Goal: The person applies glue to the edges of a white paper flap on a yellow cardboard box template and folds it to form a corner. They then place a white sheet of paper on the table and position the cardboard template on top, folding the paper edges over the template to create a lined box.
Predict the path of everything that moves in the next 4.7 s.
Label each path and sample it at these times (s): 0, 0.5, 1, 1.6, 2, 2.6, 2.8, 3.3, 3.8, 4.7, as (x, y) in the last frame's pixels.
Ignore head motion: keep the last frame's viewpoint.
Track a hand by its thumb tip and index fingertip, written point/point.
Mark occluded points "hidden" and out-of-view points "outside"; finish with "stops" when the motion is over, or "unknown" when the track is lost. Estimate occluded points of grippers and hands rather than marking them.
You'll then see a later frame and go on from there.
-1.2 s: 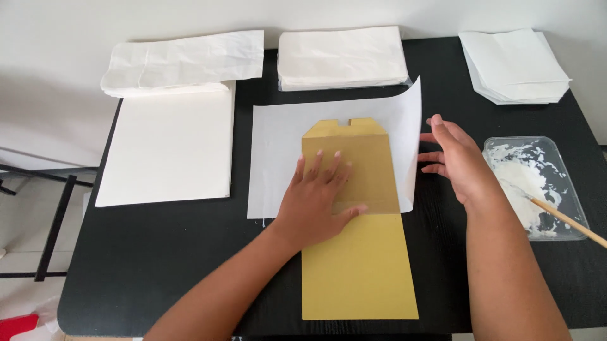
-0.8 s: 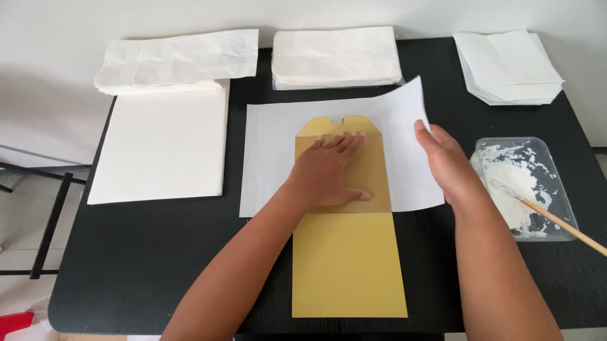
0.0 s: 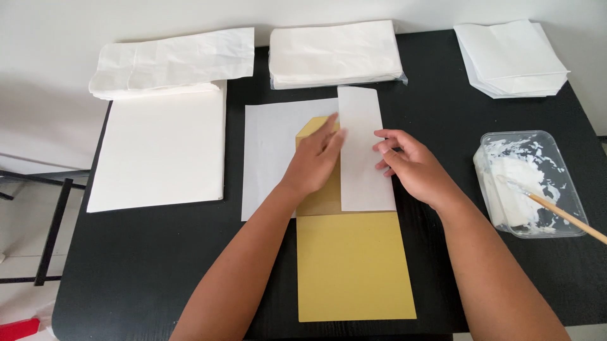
left hand: (344, 137)/(339, 114) (347, 151)/(333, 111) (342, 151)/(338, 116) (339, 156)/(334, 106) (350, 162)/(350, 137) (383, 207)/(393, 169) (382, 191)/(392, 156) (376, 116)/(375, 87) (396, 154)/(393, 112) (396, 163)/(397, 129)
right hand: (383, 147)/(377, 135) (383, 210)/(399, 156) (366, 239)/(401, 190) (373, 236)/(395, 196) (370, 239)/(386, 204) (371, 241)/(386, 210) (370, 241)/(389, 208) (370, 242)/(392, 206) (371, 243)/(391, 208) (371, 241)/(393, 203)

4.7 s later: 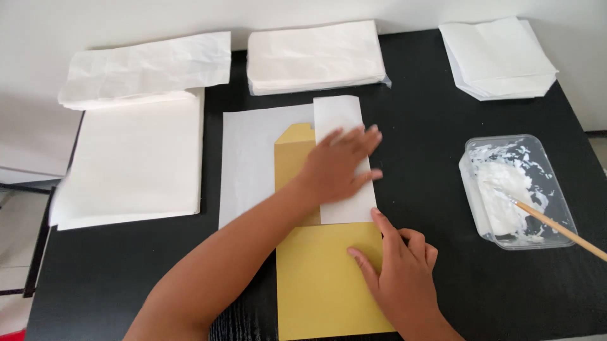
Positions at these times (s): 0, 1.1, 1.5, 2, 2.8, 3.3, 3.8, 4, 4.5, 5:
left hand: (378, 171)/(380, 134) (368, 140)/(366, 101) (355, 153)/(342, 110) (355, 157)/(354, 115) (361, 187)/(372, 146) (314, 231)/(326, 197) (293, 214)/(292, 186) (258, 187)/(235, 152) (263, 188)/(232, 149) (261, 188)/(242, 152)
right hand: (352, 254)/(375, 213) (354, 253)/(374, 214) (353, 254)/(371, 214) (355, 254)/(358, 221) (355, 252)/(357, 220) (349, 254)/(352, 220) (314, 237)/(326, 186) (312, 235)/(321, 181) stops

